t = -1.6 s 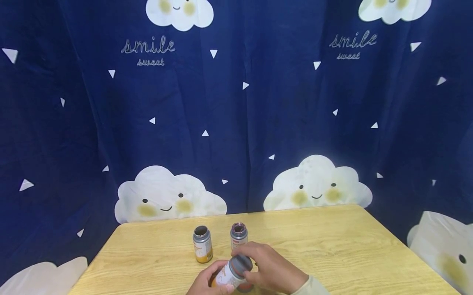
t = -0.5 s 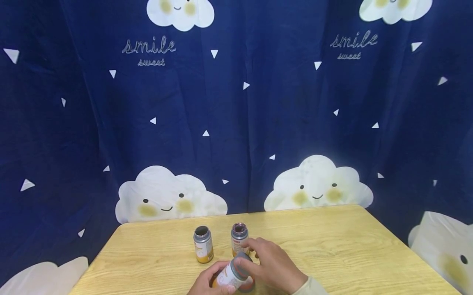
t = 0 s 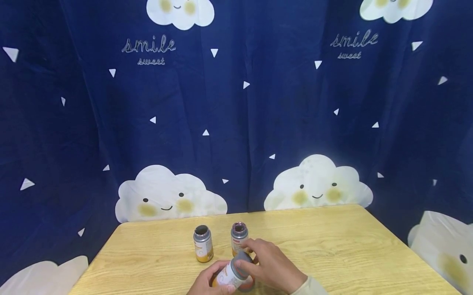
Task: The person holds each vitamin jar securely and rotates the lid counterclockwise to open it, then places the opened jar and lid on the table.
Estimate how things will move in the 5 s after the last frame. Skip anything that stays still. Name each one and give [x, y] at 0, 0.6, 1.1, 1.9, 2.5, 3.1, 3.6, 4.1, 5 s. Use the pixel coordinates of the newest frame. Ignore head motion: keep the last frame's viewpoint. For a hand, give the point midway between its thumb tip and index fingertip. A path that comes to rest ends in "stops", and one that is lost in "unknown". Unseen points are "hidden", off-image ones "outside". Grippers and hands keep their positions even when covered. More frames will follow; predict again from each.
gray jar lid with orange inside: [242, 264] [242, 263] [242, 263] [244, 266] [244, 267] [246, 269] stops
right hand: [239, 255] [238, 258] [238, 261] [240, 263] [242, 266] [243, 257] [244, 264] [243, 267] [240, 268]

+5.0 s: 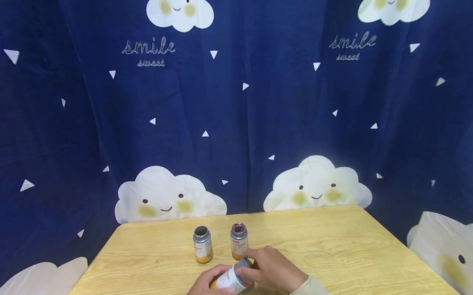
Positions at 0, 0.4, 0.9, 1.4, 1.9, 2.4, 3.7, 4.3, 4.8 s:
right hand: [240, 269] [239, 269] [239, 268] [239, 267] [240, 267] [239, 267] [238, 264] [248, 261] [246, 265]

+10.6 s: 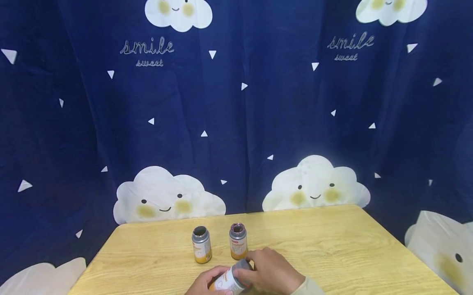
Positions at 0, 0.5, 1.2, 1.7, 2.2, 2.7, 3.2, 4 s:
gray vitamin jar with white and orange label: [226, 283] [227, 281] [228, 281] [228, 279] [226, 272] [224, 270] [223, 269] [220, 268]
gray jar lid with orange inside: [242, 272] [242, 271] [246, 265] [248, 262] [250, 260] [258, 251] [264, 249] [272, 249]
left hand: [234, 278] [235, 277] [235, 276] [234, 274] [230, 268] [227, 263] stops
right hand: [240, 271] [239, 270] [242, 266] [244, 264] [248, 261] [256, 253] [264, 250] [271, 250]

